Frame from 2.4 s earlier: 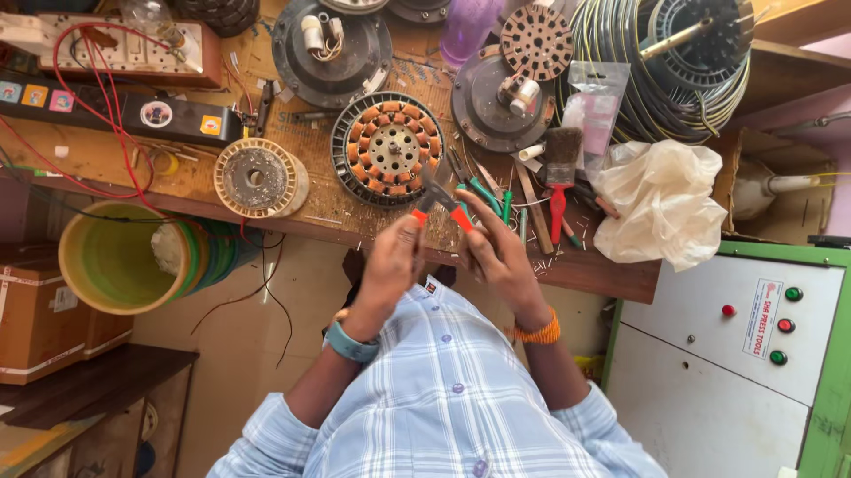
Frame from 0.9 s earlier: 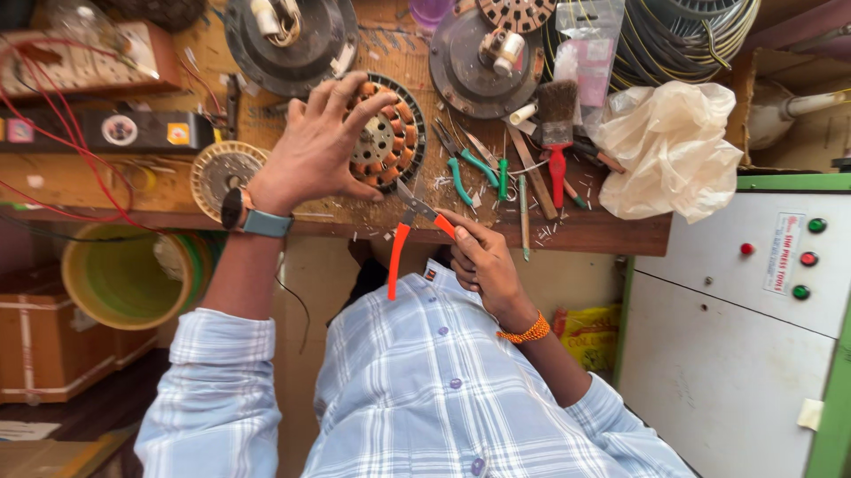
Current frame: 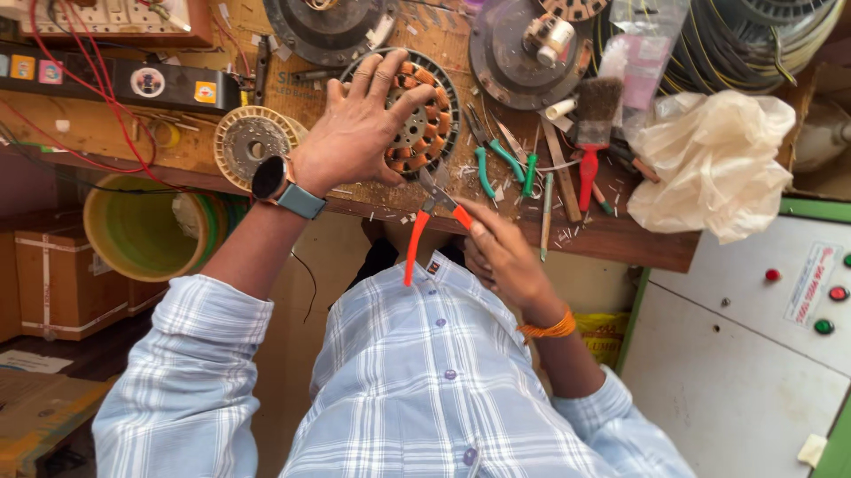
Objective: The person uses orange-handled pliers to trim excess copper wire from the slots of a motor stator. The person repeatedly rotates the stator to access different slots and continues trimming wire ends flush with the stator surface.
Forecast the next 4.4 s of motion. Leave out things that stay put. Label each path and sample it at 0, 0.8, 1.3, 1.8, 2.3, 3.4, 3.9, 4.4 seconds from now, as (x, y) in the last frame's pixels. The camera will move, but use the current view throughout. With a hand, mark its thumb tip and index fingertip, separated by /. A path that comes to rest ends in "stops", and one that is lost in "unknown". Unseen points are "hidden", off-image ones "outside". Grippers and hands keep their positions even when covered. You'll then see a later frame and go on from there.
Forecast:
orange-handled cutting pliers: (437, 200) (426, 195) (431, 178) (437, 174) (447, 171) (445, 171) (461, 179) (552, 187)
copper-wound motor stator: (403, 118) (406, 110) (399, 107) (403, 103) (407, 102) (416, 91) (406, 86) (388, 106)
left hand: (393, 186)/(430, 87) (394, 184)/(436, 85) (406, 163)/(430, 70) (418, 160)/(410, 92) (434, 260)/(434, 261) (432, 132)/(339, 98) (417, 126)/(335, 79) (374, 140)/(331, 65)
right hand: (475, 228)/(453, 205) (453, 214)/(443, 188) (472, 192)/(454, 174) (474, 203)/(458, 180) (475, 205)/(437, 191) (461, 202)/(422, 200) (457, 211)/(445, 206) (541, 211)/(520, 202)

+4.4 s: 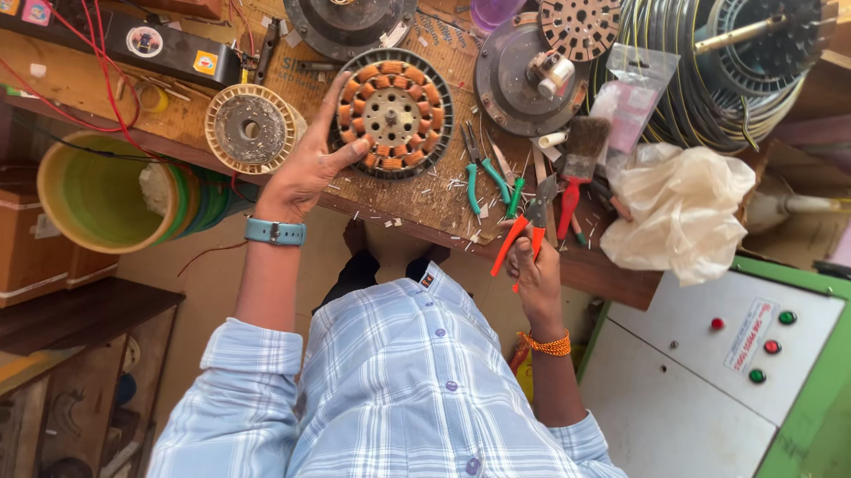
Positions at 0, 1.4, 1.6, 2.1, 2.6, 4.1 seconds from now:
orange-handled cutting pliers: (535, 215) (399, 220) (390, 219) (390, 213) (383, 211) (392, 189)
left hand: (374, 144)/(342, 68) (307, 161)/(313, 145) (331, 157)/(289, 106) (354, 139)/(335, 82) (374, 161)/(334, 78) (390, 173)/(337, 67)
right hand: (522, 236)/(502, 226) (416, 246)/(410, 228) (411, 244)/(405, 228) (408, 236)/(400, 218) (406, 232)/(402, 213) (404, 196)/(399, 181)

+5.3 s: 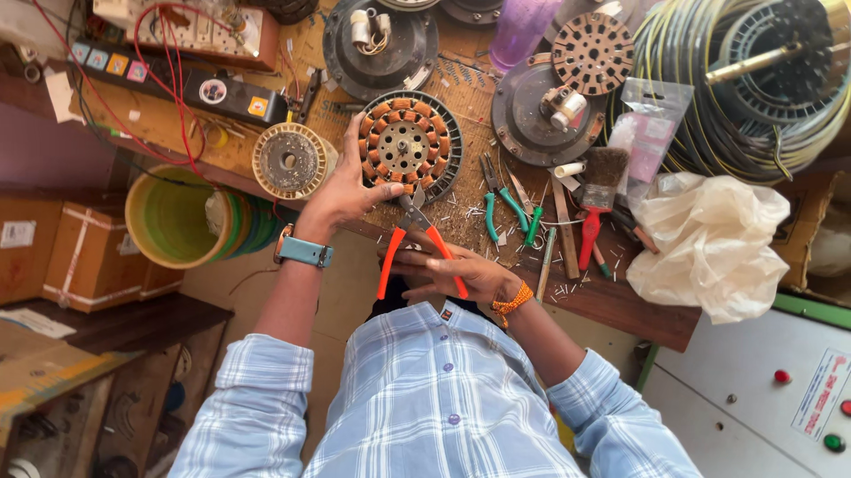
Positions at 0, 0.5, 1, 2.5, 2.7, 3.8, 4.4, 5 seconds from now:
orange-handled cutting pliers: (414, 220) (422, 227) (425, 225) (508, 222) (477, 216) (409, 245) (406, 240) (407, 233)
left hand: (412, 188)/(359, 95) (415, 192)/(366, 101) (423, 191)/(368, 96) (424, 244)/(433, 238) (451, 252)/(471, 245) (336, 175)/(330, 155) (390, 145)/(360, 87) (425, 142)/(416, 91)
right hand: (431, 263)/(396, 235) (436, 243)/(408, 245) (418, 254)/(411, 263) (518, 240)/(498, 252) (489, 230)/(474, 234) (430, 267)/(418, 271) (427, 258)/(408, 258) (419, 239)/(417, 224)

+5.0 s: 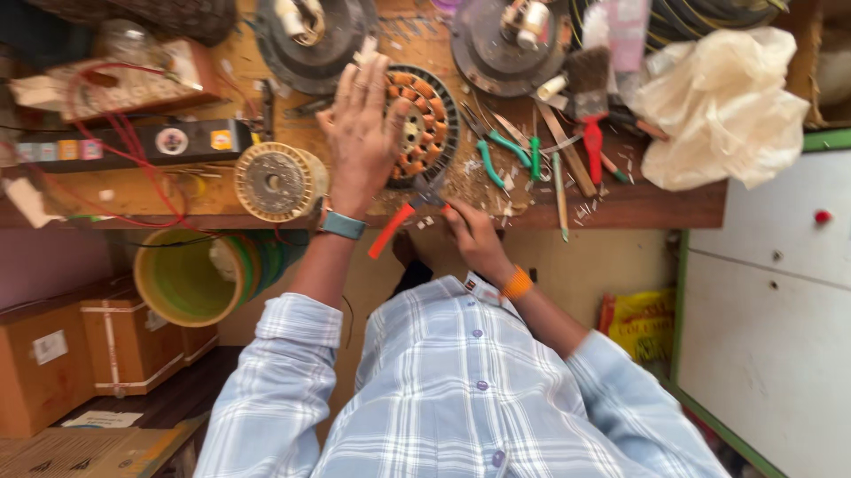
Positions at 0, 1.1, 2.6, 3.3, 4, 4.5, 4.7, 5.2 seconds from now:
orange-handled cutting pliers: (424, 200) (428, 198) (431, 181) (435, 181) (430, 181) (440, 179) (440, 180) (547, 190)
copper-wound motor stator: (400, 123) (404, 116) (404, 105) stops
left hand: (412, 99)/(383, 51) (413, 166)/(340, 113) (404, 245)/(402, 242) (400, 253)/(390, 239) (401, 221)/(399, 200) (417, 228)/(414, 204) (400, 222)/(396, 197) (427, 167)/(443, 50)
right hand: (439, 202)/(430, 189) (444, 208)/(433, 194) (466, 212)/(452, 184) (449, 208)/(419, 225) (431, 203)/(423, 226) (439, 206)/(437, 229) (442, 209)/(437, 229) (532, 226)/(514, 237)

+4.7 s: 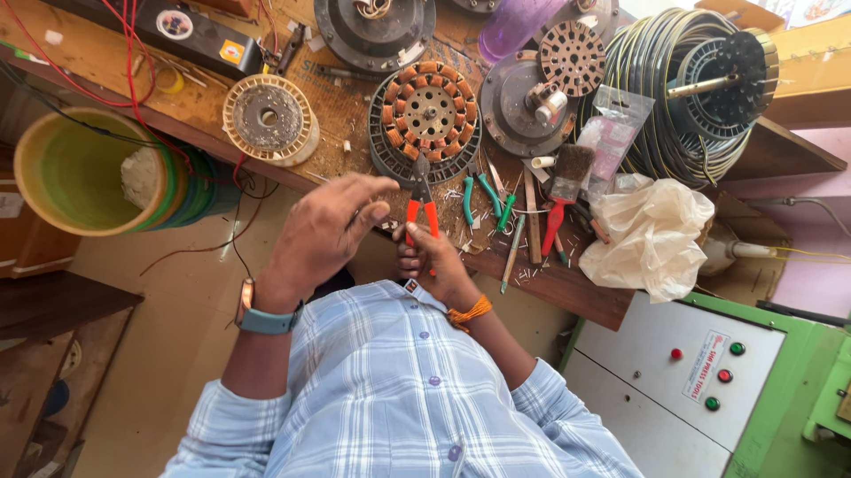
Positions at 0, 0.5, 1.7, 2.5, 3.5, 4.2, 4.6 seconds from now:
orange-handled cutting pliers: (422, 194) (502, 245) (512, 170) (451, 189) (480, 197) (454, 217) (432, 223)
left hand: (387, 207)/(391, 184) (414, 177)/(476, 89) (423, 230)/(435, 223) (404, 188)/(392, 220) (414, 214)/(410, 209) (366, 160)/(364, 161) (392, 155)/(389, 157)
right hand: (412, 220)/(399, 235) (478, 269)/(458, 273) (482, 224)/(455, 195) (465, 214)/(467, 191) (494, 222)/(485, 200) (471, 236)/(456, 225) (452, 240)/(431, 234)

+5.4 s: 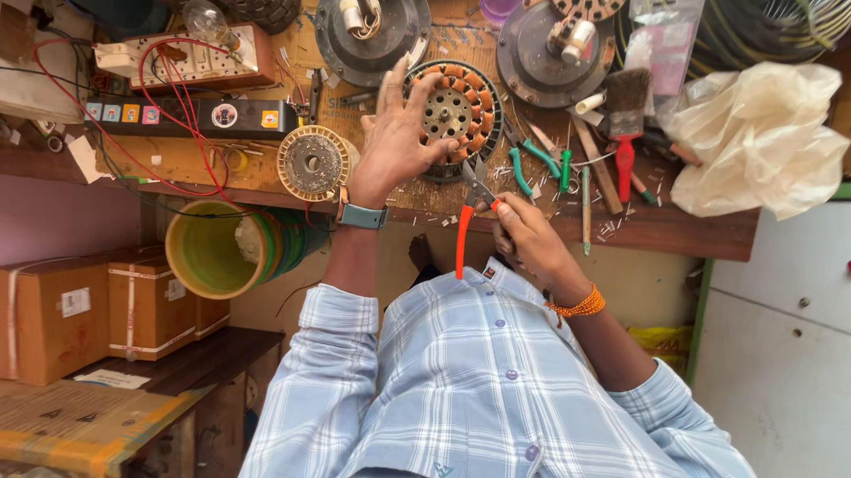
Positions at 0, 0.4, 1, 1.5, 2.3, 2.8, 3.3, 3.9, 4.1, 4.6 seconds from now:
orange-handled cutting pliers: (477, 197) (472, 196) (467, 190) (479, 196) (474, 184) (479, 181) (484, 179) (493, 173) stops
copper-wound motor stator: (445, 113) (445, 115) (449, 114) (449, 115) (450, 112) (451, 111) (456, 107) stops
left hand: (453, 149)/(435, 75) (454, 168)/(440, 77) (449, 175)/(450, 88) (453, 172)/(452, 83) (452, 171)/(456, 82) (454, 168)/(456, 77) (460, 159)/(434, 68) (504, 247)/(499, 250) (517, 244)/(503, 255) (486, 124)/(387, 84)
right hand: (501, 205)/(481, 212) (496, 204)/(470, 213) (476, 191)/(472, 179) (502, 199)/(492, 201) (494, 186)/(491, 194) (500, 188)/(492, 180) (511, 190)/(500, 187) (514, 198)/(498, 176) (515, 190)/(486, 212) (497, 193)/(481, 216)

